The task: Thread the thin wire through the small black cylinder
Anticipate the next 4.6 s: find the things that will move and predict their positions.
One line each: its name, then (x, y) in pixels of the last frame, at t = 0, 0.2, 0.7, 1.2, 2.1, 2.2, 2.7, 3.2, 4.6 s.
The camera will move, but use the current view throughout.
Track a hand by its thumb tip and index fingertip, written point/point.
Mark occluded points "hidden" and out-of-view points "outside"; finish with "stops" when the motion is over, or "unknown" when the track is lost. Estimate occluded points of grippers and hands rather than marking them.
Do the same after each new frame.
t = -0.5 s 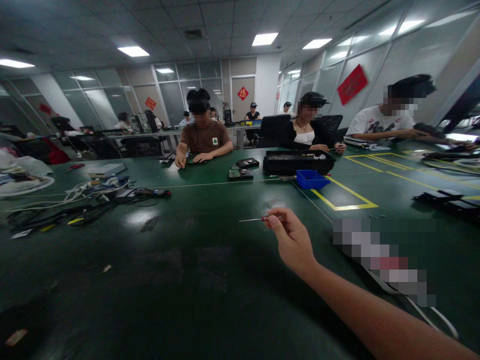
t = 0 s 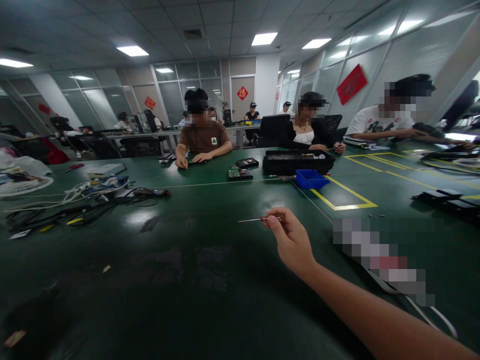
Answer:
small black cylinder: hidden hidden (161, 218) (231, 235) (231, 235) (232, 236) (232, 235) (235, 237) (231, 234)
thin wire-like screwdriver with red handle: (260, 219) (261, 219) (261, 219) (261, 223) (257, 228) (257, 229) (259, 223) (260, 226) (256, 227)
right hand: (269, 219)/(266, 215) (270, 218)/(265, 215) (270, 217)/(267, 214) (265, 222)/(264, 217) (258, 226)/(256, 226) (259, 228)/(256, 227) (264, 217)/(262, 218) (265, 216)/(262, 221) (259, 223)/(256, 223)

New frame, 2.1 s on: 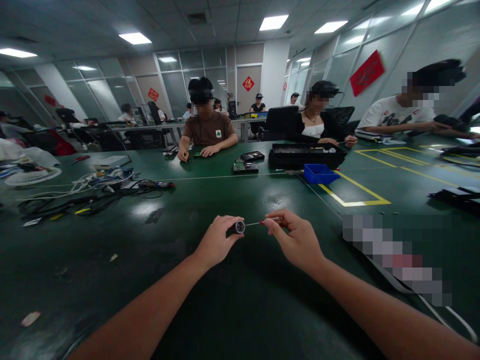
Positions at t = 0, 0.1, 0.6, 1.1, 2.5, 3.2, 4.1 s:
small round metal insert: (240, 227) (241, 228) (242, 226) (244, 230) (241, 227) (245, 229) (245, 235)
left hand: (241, 234)/(245, 220) (242, 235)/(247, 222) (244, 234)/(246, 220) (244, 236)/(249, 224) (241, 233)/(245, 219) (242, 237)/(247, 222) (244, 233)/(241, 233)
right hand: (266, 220)/(263, 220) (266, 222)/(263, 221) (272, 211)/(269, 212) (273, 210)/(269, 215) (267, 217)/(263, 217) (271, 215)/(268, 218) (276, 211)/(272, 213)

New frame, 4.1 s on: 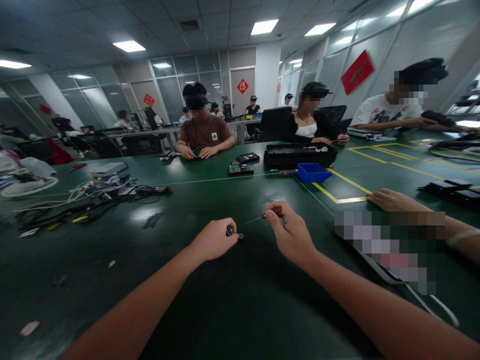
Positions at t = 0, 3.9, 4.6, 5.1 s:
thin wire-like screwdriver with red handle: (263, 216) (258, 220) (258, 230) (255, 223)
small round metal insert: (241, 236) hidden (233, 232) (233, 229)
right hand: (268, 211)/(264, 213) (261, 217)/(257, 208) (258, 221)/(256, 225) (259, 220)/(254, 217)

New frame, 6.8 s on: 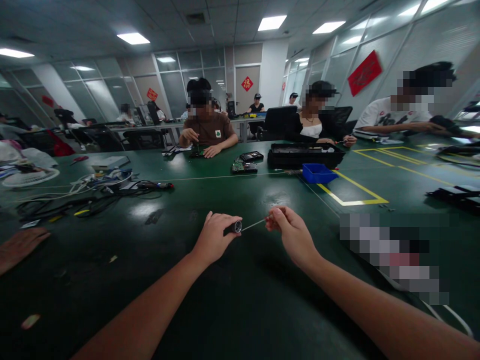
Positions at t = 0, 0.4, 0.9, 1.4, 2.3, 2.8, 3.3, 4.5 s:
small black cylinder: (233, 228) (233, 228) (234, 229) (233, 225) (236, 231) (221, 215) (239, 238) hidden
small round metal insert: (238, 227) (238, 227) (239, 228) (237, 224) (241, 229) (244, 239) (246, 238) hidden
left hand: (238, 233)/(243, 220) (239, 234)/(243, 221) (239, 233)/(243, 221) (240, 232)/(240, 218) (242, 237)/(243, 224) (230, 217)/(229, 209) (243, 239)/(248, 234) unknown
right hand: (273, 209)/(268, 215) (264, 219)/(261, 219) (266, 216)/(262, 218) (264, 219)/(262, 219) (268, 217)/(265, 220) (272, 214)/(269, 217) (273, 214)/(269, 216) (268, 216)/(264, 219)

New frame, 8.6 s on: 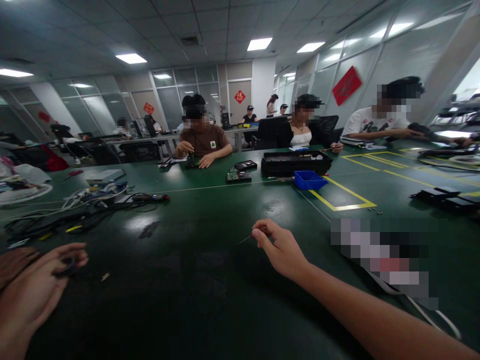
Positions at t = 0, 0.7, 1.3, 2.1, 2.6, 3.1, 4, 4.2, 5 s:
thin wire-like screwdriver with red handle: (253, 234) (254, 235) (256, 231) (255, 234) (261, 227) (258, 228) (257, 235) (256, 228) (256, 228)
right hand: (254, 231)/(251, 232) (254, 232)/(252, 235) (262, 228)/(258, 224) (259, 228)/(255, 231) (268, 215)/(263, 221) (261, 222)/(260, 225) (261, 228)/(254, 224) (260, 223)/(259, 223) (261, 225)/(258, 226)

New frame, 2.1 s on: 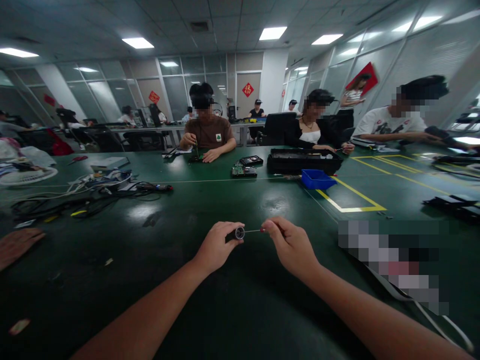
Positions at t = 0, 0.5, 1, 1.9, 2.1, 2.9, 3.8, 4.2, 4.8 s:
small black cylinder: (236, 234) (237, 232) (237, 233) (238, 235) (236, 231) (236, 231) (236, 234) (236, 233) (221, 219)
thin wire-like screwdriver with red handle: (262, 230) (268, 223) (265, 224) (264, 231) (263, 224) (263, 224) (267, 223) stops
small round metal insert: (239, 233) (240, 231) (242, 232) (243, 234) (240, 230) (241, 229) (241, 233) (241, 232) (255, 248)
left hand: (240, 239)/(245, 226) (241, 237)/(247, 225) (242, 238)/(246, 225) (242, 241)/(247, 228) (242, 237)/(244, 224) (240, 236)/(244, 222) (239, 237)/(244, 225) (240, 239)/(244, 225) (230, 217)/(229, 215)
right hand: (267, 224)/(262, 227) (276, 211)/(270, 218) (270, 218)/(267, 222) (268, 224)/(261, 219) (268, 219)/(266, 219) (269, 221)/(265, 222) (274, 218)/(269, 220) (271, 219)/(268, 223) (275, 216)/(272, 219)

